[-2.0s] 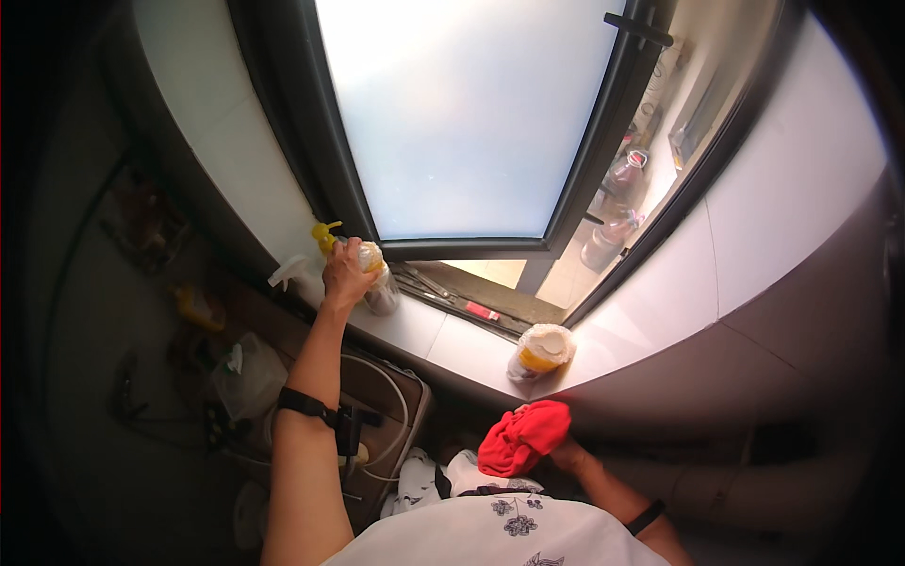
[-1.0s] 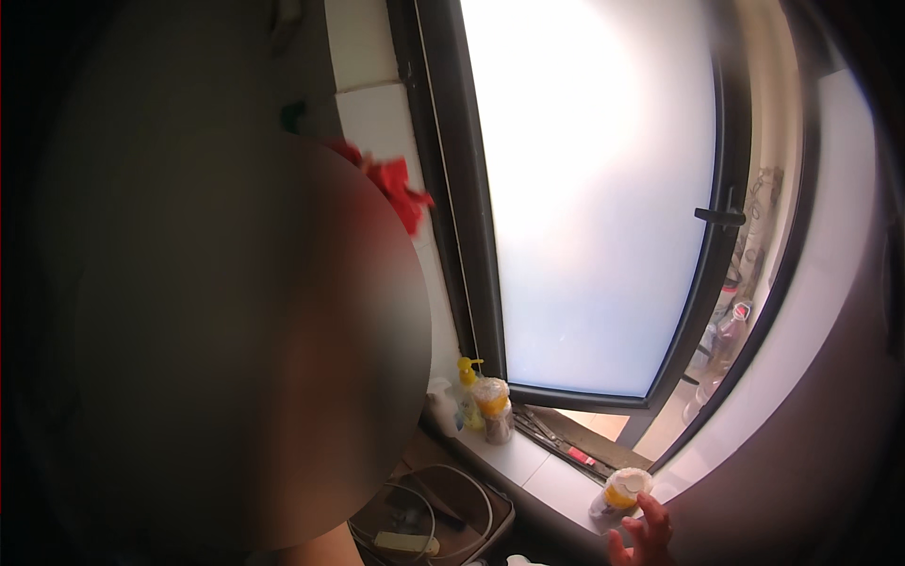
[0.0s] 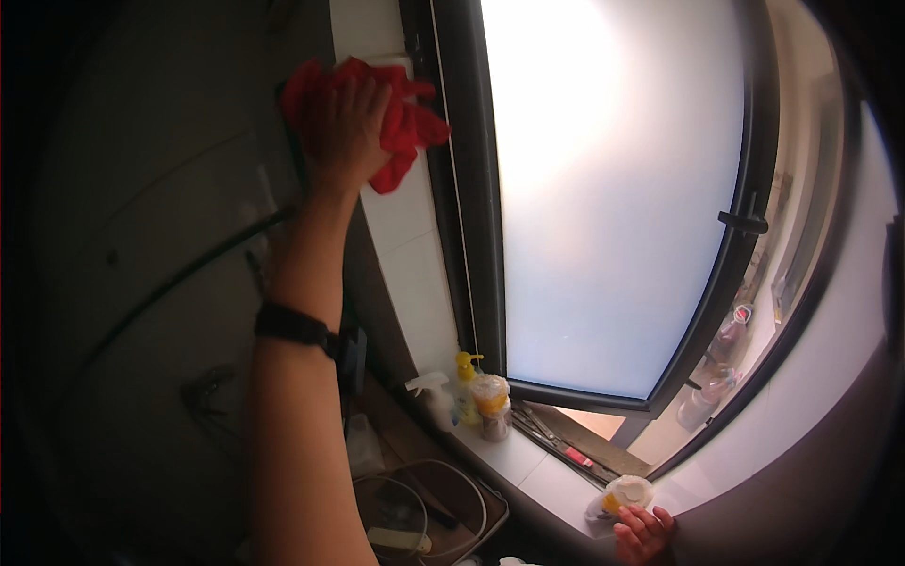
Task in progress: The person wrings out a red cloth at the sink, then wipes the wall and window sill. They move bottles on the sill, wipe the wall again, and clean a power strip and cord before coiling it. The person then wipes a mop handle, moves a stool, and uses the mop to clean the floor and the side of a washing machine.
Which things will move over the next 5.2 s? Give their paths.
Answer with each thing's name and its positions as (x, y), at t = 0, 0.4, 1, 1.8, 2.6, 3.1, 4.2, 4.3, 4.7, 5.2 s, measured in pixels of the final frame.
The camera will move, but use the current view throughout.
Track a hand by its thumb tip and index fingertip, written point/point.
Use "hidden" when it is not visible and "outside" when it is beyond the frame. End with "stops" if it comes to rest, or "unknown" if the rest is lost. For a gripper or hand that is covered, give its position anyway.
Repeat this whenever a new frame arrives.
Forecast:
red cloth: (371, 119) (433, 328) (371, 139) (350, 312) (383, 262) (399, 362) (441, 421) (444, 430) (451, 435) (416, 446)
white spray bottle: (437, 402) (437, 402) (437, 402) (437, 402) (437, 402) (437, 402) (490, 446) (497, 446) (528, 428) (514, 388)
left hand: (385, 147)/(392, 91) (432, 360)/(446, 337) (387, 152)/(358, 107) (362, 284)/(349, 274) (396, 269)/(369, 248) (396, 367)/(397, 367) (427, 413)/(446, 416) (432, 421)/(451, 415) (428, 423)/(444, 424) (399, 434)/(413, 439)
right hand: (622, 531)/(619, 528) (624, 534)/(621, 530) (624, 530)/(621, 529) (626, 530)/(624, 524) (634, 527)/(630, 522) (636, 531)/(631, 528) (518, 479)/(528, 443) (502, 467)/(514, 430) (535, 423)/(542, 412) (521, 370)/(525, 365)

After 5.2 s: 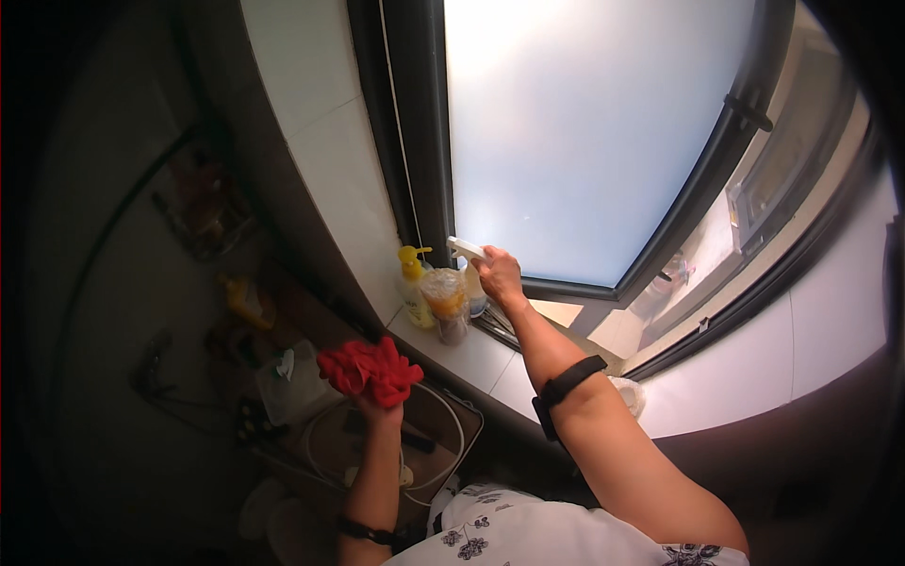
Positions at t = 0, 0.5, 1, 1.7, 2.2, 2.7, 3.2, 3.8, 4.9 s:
red cloth: (371, 371) (392, 372) (397, 382) (412, 387) (424, 383) (495, 165) (601, 7) (696, 78) (773, 103)
left hand: (348, 361)/(366, 363) (365, 360)/(389, 356) (369, 375)/(394, 361) (387, 380)/(410, 364) (406, 374)/(425, 364) (530, 179)/(479, 122) (628, 35)/outside (684, 100)/(682, 51) (779, 113)/(757, 47)
right hand: (477, 260)/(481, 253) (477, 262)/(479, 250) (483, 256)/(486, 245) (474, 269)/(488, 244) (477, 276)/(494, 251) (566, 469)/(566, 450) (801, 448)/(837, 433) (796, 457)/(829, 442) (800, 457)/(834, 439)

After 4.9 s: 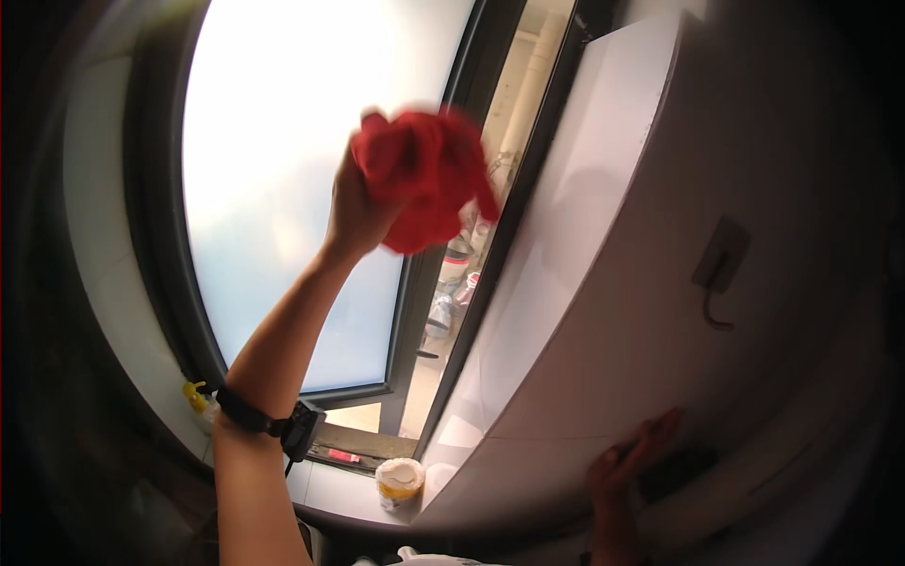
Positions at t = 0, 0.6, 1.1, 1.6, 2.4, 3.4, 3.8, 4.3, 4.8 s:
red cloth: (424, 177) (422, 425) (425, 525) outside outside (340, 534) (335, 533) (291, 505) (140, 495)
left hand: (431, 183)/(406, 130) (469, 460)/(462, 432) (440, 540)/(422, 501) outside outside outside (123, 520)/(119, 519) unknown
right hand: (612, 454)/(647, 420) (614, 445)/(646, 412) (582, 471)/(608, 440) (344, 561)/(326, 557) outside (355, 536)/(334, 513) (353, 535)/(330, 513) (311, 516)/(284, 476) (173, 534)/(118, 446)

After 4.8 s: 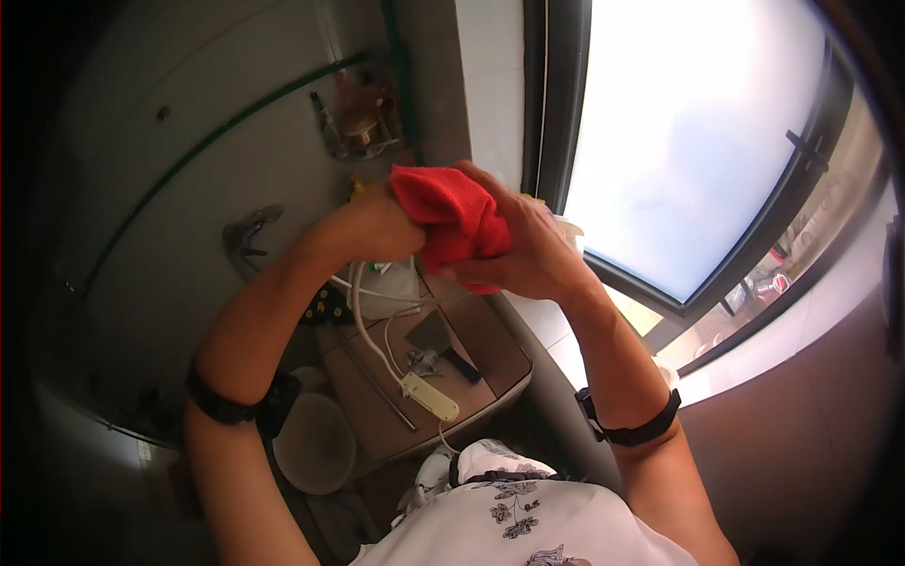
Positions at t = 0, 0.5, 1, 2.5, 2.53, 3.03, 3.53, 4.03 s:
red cloth: (452, 222) (485, 238) (538, 248) (374, 319) (376, 318) (418, 269) (439, 224) (416, 217)
cream power strip with white cord: (430, 396) (432, 405) (429, 402) (392, 415) (393, 414) (420, 398) (426, 398) (413, 400)
left hand: (443, 221)/(461, 209) (353, 205)/(361, 186) (269, 349)/(271, 357) (368, 315)/(365, 298) (359, 316)/(358, 300) (123, 392)/(122, 386) (189, 477)/(192, 477) (350, 360)/(367, 326)
right hand: (456, 271)/(464, 175) (468, 251)/(480, 201) (532, 230)/(539, 214) (375, 341)/(353, 262) (375, 337)/(351, 263) (422, 274)/(403, 230) (425, 214)/(425, 187) (407, 210)/(403, 164)

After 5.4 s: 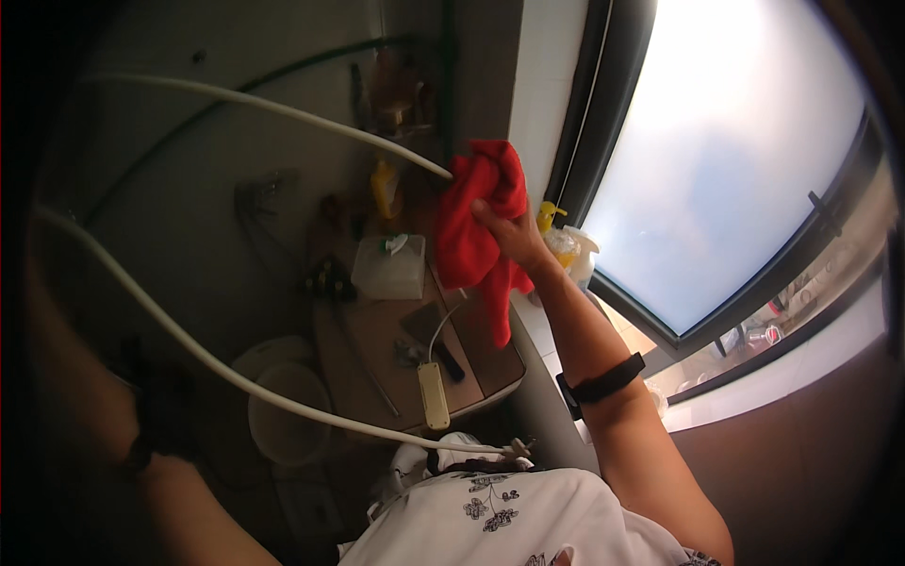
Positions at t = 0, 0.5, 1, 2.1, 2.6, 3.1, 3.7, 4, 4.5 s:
red cloth: (482, 226) (499, 256) (503, 209) (543, 367) (519, 403) (610, 345) (658, 317) (663, 324) (537, 378)
cream power strip with white cord: (433, 395) (433, 395) (429, 417) (492, 431) hidden hidden hidden (590, 364) (592, 334)
right hand: (467, 201)/(476, 156) (486, 238)/(493, 214) (495, 179)/(509, 117) (544, 356)/(538, 314) (520, 393)/(525, 369) (601, 344)/(622, 285) (687, 288)/(672, 230) (627, 314)/(620, 281) (528, 351)/(521, 340)

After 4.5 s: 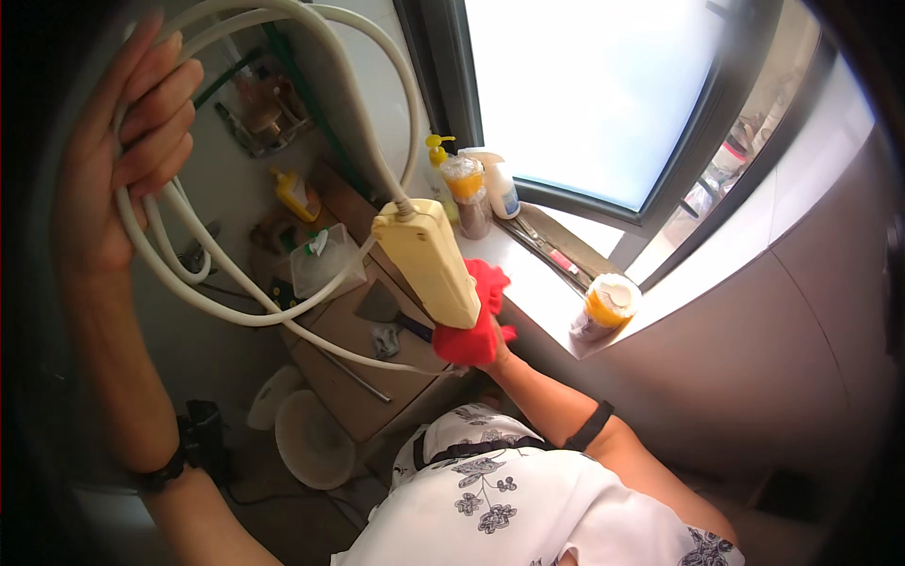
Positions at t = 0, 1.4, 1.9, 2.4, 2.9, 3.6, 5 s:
red cloth: (477, 320) (458, 225) (405, 306) stops
cream power strip with white cord: (428, 263) hidden (228, 352) (460, 520) (801, 509) hidden (766, 470)
right hand: (454, 296)/(445, 287) (469, 202)/(462, 188) (379, 208)/(382, 182) (345, 116)/(299, 102) unknown

